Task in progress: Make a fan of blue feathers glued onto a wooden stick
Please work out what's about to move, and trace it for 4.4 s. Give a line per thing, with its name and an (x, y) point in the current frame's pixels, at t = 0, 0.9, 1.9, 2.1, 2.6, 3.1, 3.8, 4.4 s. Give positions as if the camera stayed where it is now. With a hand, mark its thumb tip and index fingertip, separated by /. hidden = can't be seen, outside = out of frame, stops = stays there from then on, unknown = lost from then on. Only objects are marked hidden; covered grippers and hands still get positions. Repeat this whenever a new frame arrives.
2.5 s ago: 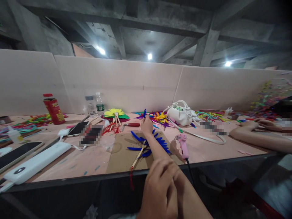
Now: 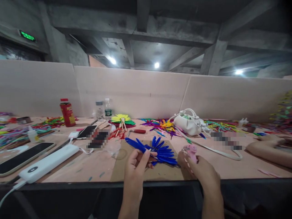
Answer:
pink hot glue gun: (192, 154) (205, 159) (197, 159) (196, 161) (182, 162) (191, 159) (189, 176) (191, 176)
blue feather: (137, 146) (155, 182) (140, 172) (140, 171) (141, 174) (127, 163) (129, 169) (129, 169)
left hand: (151, 149)/(151, 152) (169, 170)/(175, 175) (156, 164)/(158, 165) (156, 163)/(159, 165) (156, 168)/(160, 170) (143, 155)/(142, 158) (145, 158)/(143, 161) (145, 158)/(143, 161)
right hand: (185, 152)/(193, 158) (174, 161)/(187, 157) (173, 159)/(179, 158) (170, 161)/(177, 157) (168, 164)/(170, 161) (173, 164)/(174, 161) (184, 186)/(175, 183) (185, 186)/(177, 180)

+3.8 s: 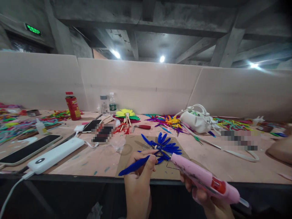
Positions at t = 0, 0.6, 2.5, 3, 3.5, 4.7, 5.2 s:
blue feather fan on a wooden stick: (163, 146) (163, 146) (163, 146) (163, 146) (163, 146) (162, 149) (160, 135)
pink hot glue gun: (203, 178) (204, 178) (204, 177) (212, 140) hidden (206, 150) (206, 150)
blue feather: (135, 166) (135, 166) (130, 161) (132, 153) (135, 154) (186, 176) (202, 167)
left hand: (153, 156)/(151, 159) (153, 155)/(151, 159) (150, 152)/(147, 158) (149, 150)/(145, 152) (154, 153)/(149, 155) (151, 157)/(153, 157) (151, 148)/(151, 144)
right hand: (199, 190)/(185, 183) (200, 190)/(187, 180) (204, 184)/(192, 180) (206, 142)/(204, 145) unknown

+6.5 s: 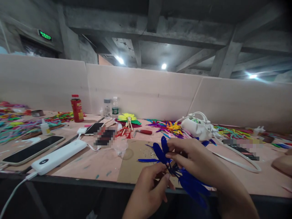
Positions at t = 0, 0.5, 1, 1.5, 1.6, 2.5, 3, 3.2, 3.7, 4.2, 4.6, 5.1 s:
blue feather fan on a wooden stick: (180, 175) (181, 175) (174, 150) (177, 151) (177, 151) (179, 153) (179, 153) (180, 155) (182, 156) (182, 156) (183, 156) (191, 156)
blue feather: (160, 153) (160, 153) (142, 151) (146, 159) (147, 160) (149, 165) (149, 166) (148, 165) (149, 167) (150, 169) (152, 169) (160, 167)
left hand: (170, 174)/(173, 172) (172, 170)/(171, 177) (167, 160)/(160, 158) (172, 162)/(170, 161) (173, 164)/(172, 163) (171, 162)/(168, 161) (171, 164)/(168, 162) (170, 163)/(168, 161) (172, 165)/(170, 162) (173, 165)/(170, 163) (173, 164)/(173, 163) (142, 153)/(144, 155)
right hand: (170, 153)/(175, 158) (167, 154)/(172, 161) (179, 181)/(176, 173) (175, 167)/(172, 161) (174, 166)/(171, 162) (173, 164)/(171, 167) (174, 166)/(169, 168) (174, 168)/(170, 168) (176, 168)/(173, 163) (176, 169)/(171, 172) (177, 166)/(175, 171) (184, 165)/(184, 171)

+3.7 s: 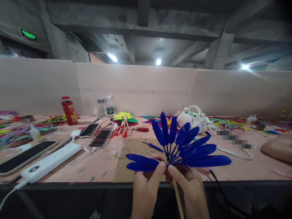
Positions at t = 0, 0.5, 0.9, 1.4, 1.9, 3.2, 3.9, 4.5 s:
blue feather fan on a wooden stick: (174, 151) (174, 152) (176, 151) (183, 151) (178, 152) (164, 145) stops
blue feather: (141, 166) (142, 167) (144, 167) (153, 165) (147, 166) (137, 157) stops
left hand: (164, 162)/(163, 159) (165, 162)/(163, 159) (165, 161)/(166, 160) (134, 152)/(136, 154) (162, 165)/(162, 161) (159, 155)/(157, 152) (158, 153)/(154, 150) (160, 155)/(156, 153)
right hand: (169, 164)/(167, 160) (169, 165)/(166, 168) (170, 162)/(169, 167) (177, 161)/(177, 166) (172, 162)/(174, 163) (160, 157)/(158, 156) (161, 157)/(158, 151) (161, 157)/(158, 153)

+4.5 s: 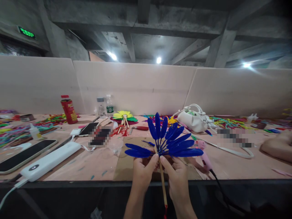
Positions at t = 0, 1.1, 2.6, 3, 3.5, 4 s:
blue feather fan on a wooden stick: (162, 144) (162, 144) (160, 142) (160, 140) (146, 139) (146, 139)
left hand: (160, 154)/(156, 152) (160, 154)/(157, 152) (157, 151)/(152, 150) (159, 151)/(157, 149) (155, 150)/(154, 152) (154, 150)/(154, 155)
right hand: (161, 156)/(158, 152) (160, 154)/(158, 152) (158, 156)/(156, 151) (161, 160)/(159, 157) (149, 164)/(152, 166) (148, 166)/(151, 167)

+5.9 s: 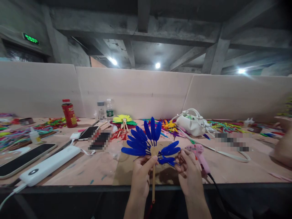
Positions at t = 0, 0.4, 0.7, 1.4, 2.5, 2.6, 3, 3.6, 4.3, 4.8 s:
blue feather fan on a wooden stick: (151, 145) (152, 143) (147, 139) (123, 139) (143, 139) (149, 140) (165, 144) (161, 143) stops
blue feather: (167, 152) (175, 150) (123, 152) (91, 156) (119, 149) (125, 148) hidden hidden hidden hidden
blue feather: (167, 161) (167, 161) (167, 161) (146, 159) (148, 157) (139, 157) (140, 150) (137, 150) (140, 150) (142, 150)
left hand: (158, 155)/(154, 159) (154, 153)/(155, 158) (149, 152)/(153, 155) (124, 150)/(127, 159) (144, 150)/(142, 156) (151, 153)/(149, 157) (161, 159)/(159, 164) (156, 154)/(158, 164) (158, 152)/(159, 165) (157, 151)/(159, 164)
right hand: (180, 151)/(180, 152) (154, 183)/(153, 190) (149, 181)/(149, 187) (155, 155)/(157, 156) (170, 161)/(167, 161) (164, 164)/(163, 164) (164, 161)/(180, 167) (163, 160)/(162, 159) (162, 157)/(160, 159) (160, 155)/(159, 157)

